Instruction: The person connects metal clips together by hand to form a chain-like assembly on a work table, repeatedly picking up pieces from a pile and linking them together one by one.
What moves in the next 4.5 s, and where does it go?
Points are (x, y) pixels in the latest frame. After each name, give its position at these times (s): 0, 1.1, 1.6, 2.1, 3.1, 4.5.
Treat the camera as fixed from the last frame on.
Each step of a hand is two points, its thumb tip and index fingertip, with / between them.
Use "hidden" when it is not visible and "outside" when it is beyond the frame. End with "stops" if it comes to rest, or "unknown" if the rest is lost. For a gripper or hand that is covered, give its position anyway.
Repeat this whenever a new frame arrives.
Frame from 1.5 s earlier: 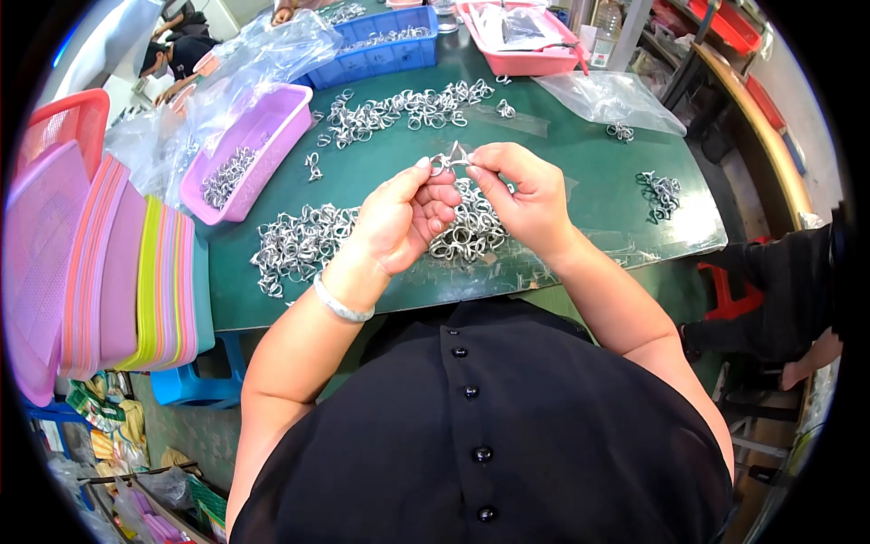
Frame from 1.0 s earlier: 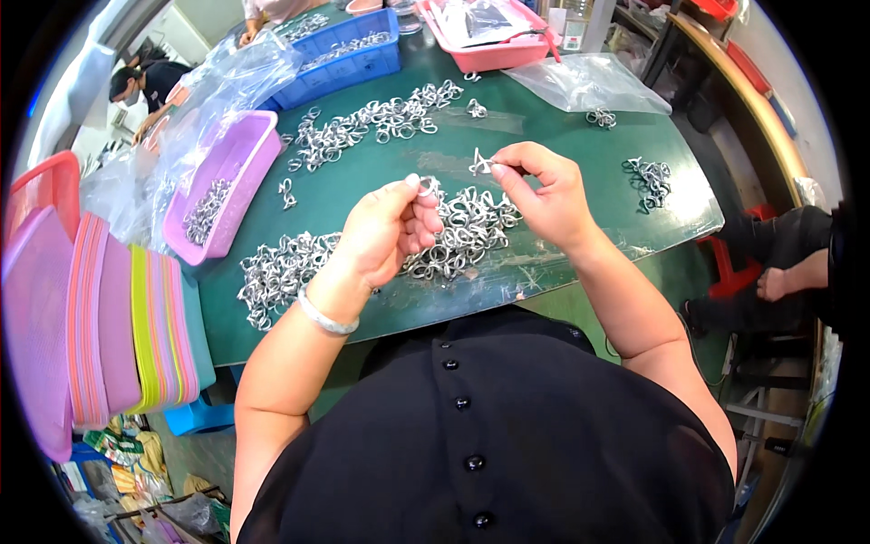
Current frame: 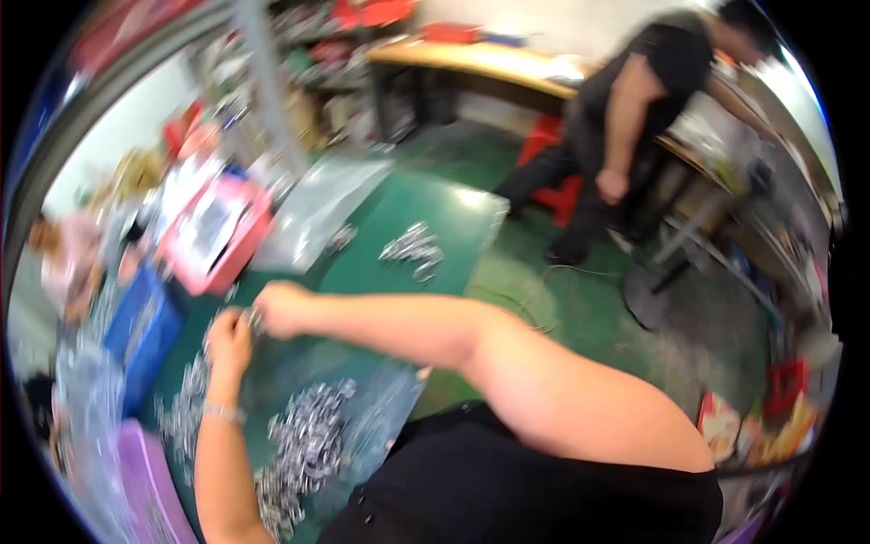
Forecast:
silver metal ring clip: hidden (283, 379) (271, 411) (269, 440) (256, 464) (264, 471)
silver metal ring clip: (256, 321) hidden hidden (280, 432) (341, 328) (342, 324)
left hand: (244, 315)/(245, 318) (270, 375)/(280, 364) (257, 414)/(263, 400) (256, 445)/(265, 429) (246, 469)/(254, 454) (255, 478)/(265, 464)
right hand: (271, 324)/(271, 321) (296, 373)/(301, 368) (282, 412)/(287, 402) (291, 439)/(292, 431) (347, 329)/(350, 329) (348, 327)/(348, 327)

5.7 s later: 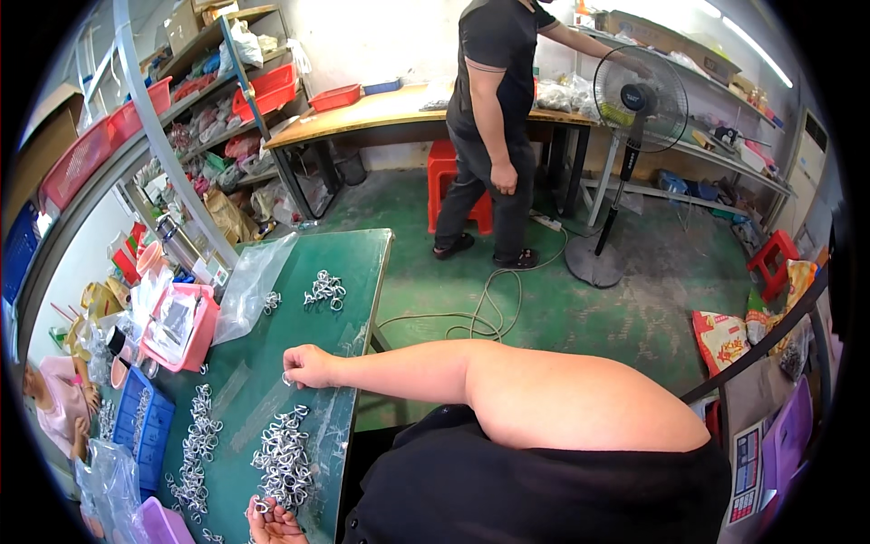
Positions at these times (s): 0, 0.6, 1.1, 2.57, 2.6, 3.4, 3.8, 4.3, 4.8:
silver metal ring clip: (261, 507) (262, 504) (261, 504) (237, 503) (235, 503) (235, 502) (237, 496) stops
silver metal ring clip: (290, 378) (287, 380) (288, 382) (232, 445) (228, 453) (229, 480) stops
left hand: (254, 514)/(256, 499) (254, 511)/(259, 500) (253, 512)/(259, 498) (234, 518)/(231, 501) (232, 514)/(229, 497) (230, 510)/(228, 497) (233, 504)/(231, 492) stops
right hand: (289, 375)/(291, 376) (289, 376)/(290, 377) (289, 378)/(291, 378) (238, 440)/(238, 441) (238, 450)/(236, 450) (235, 479)/(238, 483) (240, 484)/(243, 485) (239, 480)/(242, 482) (239, 477)/(240, 478)

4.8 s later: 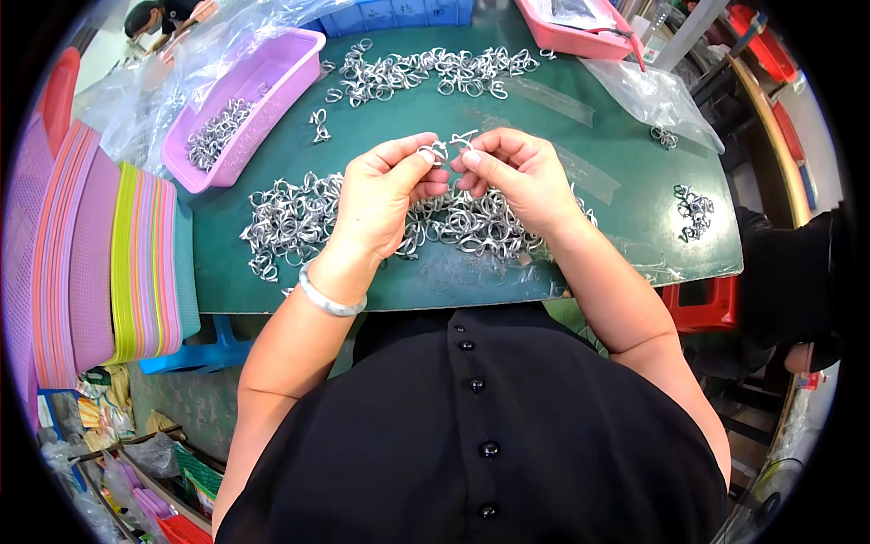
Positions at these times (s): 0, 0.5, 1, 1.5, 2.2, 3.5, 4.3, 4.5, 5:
silver metal ring clip: (432, 152) (449, 152) (457, 151) (439, 147) (419, 152) hidden hidden hidden hidden
silver metal ring clip: (462, 141) (468, 137) (474, 138) (480, 136) (459, 158) hidden hidden hidden hidden
pile of silver metal clips: (432, 73) (432, 73) (432, 73) (432, 73) (432, 73) (443, 70) (438, 89) (433, 91) (407, 96)
left hand: (425, 151)/(434, 137) (445, 152)/(449, 139) (457, 153)/(458, 139) (437, 151)/(440, 135) (416, 156)/(416, 141) (377, 87)/(353, 69) (439, 73)/(425, 59) (400, 65)/(397, 46) (342, 137)/(345, 111)
right hand: (471, 156)/(465, 156) (479, 151)/(471, 150) (488, 147)/(477, 150) (485, 155)/(477, 149) (472, 179)/(473, 163) (548, 73)/(553, 59) (452, 96)/(449, 68) (463, 95)/(460, 62) (419, 103)/(413, 84)

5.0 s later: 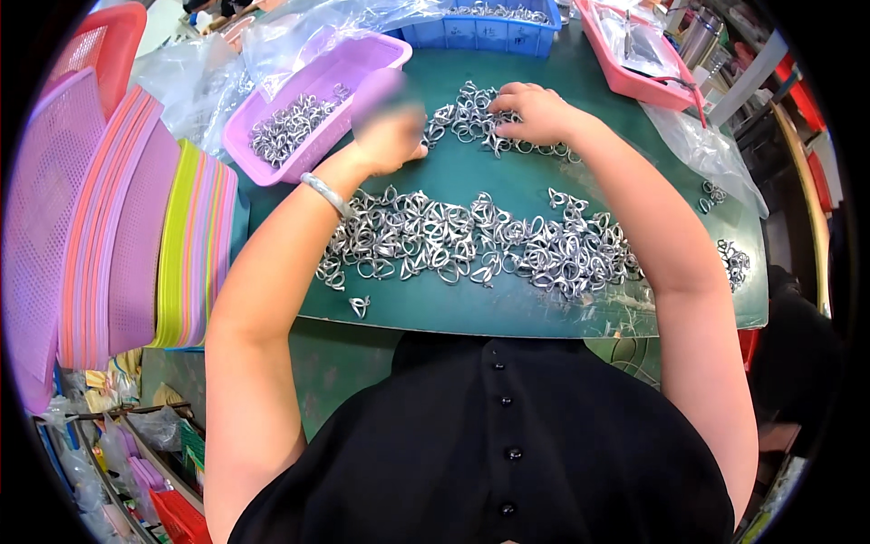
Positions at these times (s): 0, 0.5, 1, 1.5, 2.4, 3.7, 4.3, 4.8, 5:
pile of silver metal clips: (483, 120) (502, 113) stops
silver metal ring clip: hidden (382, 143) (426, 143) (507, 189) (544, 211) (523, 211) (523, 221) stops
silver metal ring clip: (415, 103) (415, 103) (477, 103) (547, 190) (573, 218) (550, 221) (562, 218) (558, 232) (559, 233)
left hand: (420, 152)/(423, 125) (392, 154)/(387, 134) (423, 145)/(415, 141) (499, 194)/(504, 187) (535, 228)/(541, 217) (512, 211)/(523, 210) (521, 230)/(523, 199) (518, 241)/(521, 207) (519, 239)/(525, 209)
right hand: (499, 130)/(493, 109) (434, 104)/(406, 94) (483, 103)/(476, 100) (557, 196)/(545, 172) (572, 226)/(582, 179) (568, 216)/(560, 188) (564, 223)/(573, 189) (560, 233)/(578, 204) (562, 233)/(577, 207)

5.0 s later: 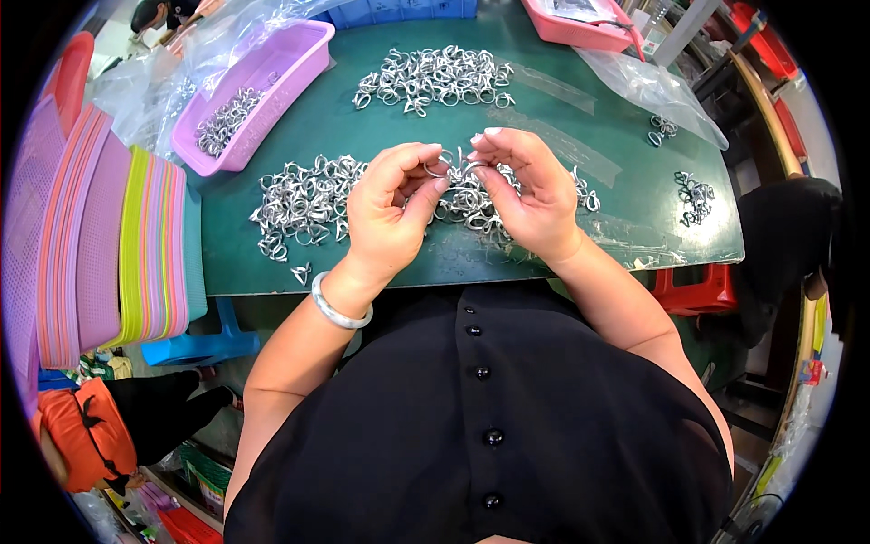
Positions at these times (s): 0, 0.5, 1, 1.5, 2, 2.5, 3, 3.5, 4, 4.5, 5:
silver metal ring clip: hidden (418, 109) (416, 105) (400, 92) hidden hidden hidden (489, 122) (439, 155) stops
silver metal ring clip: (504, 99) (504, 99) (509, 101) (510, 101) (565, 113) (606, 131) (583, 126) (592, 120) (468, 163) (472, 173) (467, 174)
left hand: (440, 183)/(438, 151) (413, 133)/(409, 118) (410, 106)/(410, 95) (397, 91)/(396, 93) (394, 88)/(385, 89) (386, 79)/(389, 78) (392, 67)/(397, 61) (482, 123)/(498, 98) (444, 151)/(451, 134) (436, 151)/(443, 141) (429, 151)/(438, 153)
right hand: (483, 170)/(488, 137) (515, 115)/(515, 99) (510, 111)/(512, 102) (501, 121)/(494, 95) (504, 120)/(506, 98) (533, 125)/(536, 106) (522, 120)/(524, 111) (522, 131)/(517, 104) (475, 167)/(464, 139) (474, 169)/(466, 148) (479, 164)/(463, 157)

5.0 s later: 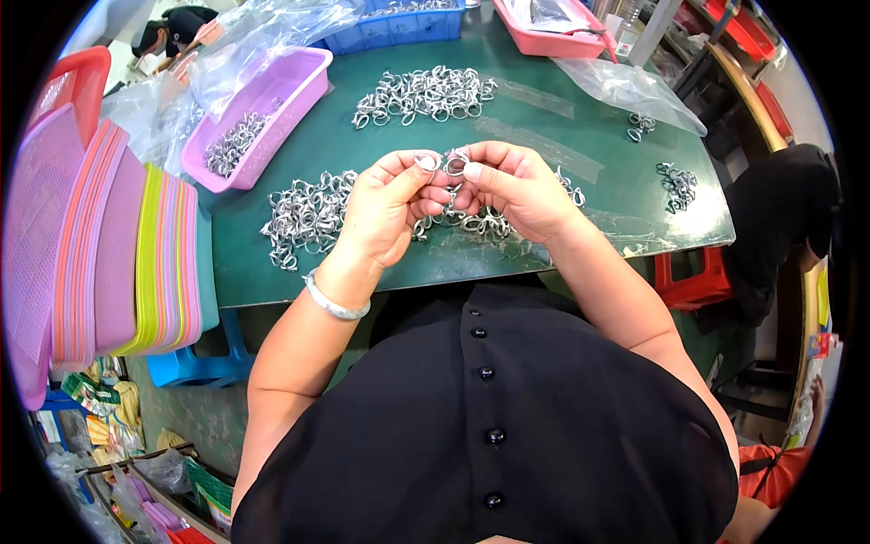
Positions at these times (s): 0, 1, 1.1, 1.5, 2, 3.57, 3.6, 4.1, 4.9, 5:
silver metal ring clip: (428, 162) (427, 169) (427, 169) (424, 176) (423, 181) hidden hidden hidden hidden hidden
silver metal ring clip: hidden hidden hidden hidden hidden (448, 103) (445, 103) (416, 122) (447, 145) (449, 145)
silver metal ring clip: hidden hidden hidden hidden hidden hidden hidden (468, 133) (500, 121) (503, 115)
left hand: (425, 159)/(433, 161) (426, 168)/(431, 172) (426, 168)/(431, 172) (425, 169)/(433, 166) (427, 178)/(434, 173) (447, 102)/(444, 98) (443, 100)/(440, 97) (409, 117)/(411, 116) (437, 142)/(451, 137) (438, 141)/(452, 139)
right hand: (470, 166)/(455, 163) (472, 164)/(455, 174) (472, 164)/(455, 175) (465, 185)/(456, 161) (466, 193)/(460, 167) (509, 128)/(501, 121) (507, 129)/(496, 121) (475, 131)/(469, 125) (498, 119)/(473, 126) (499, 117)/(472, 129)

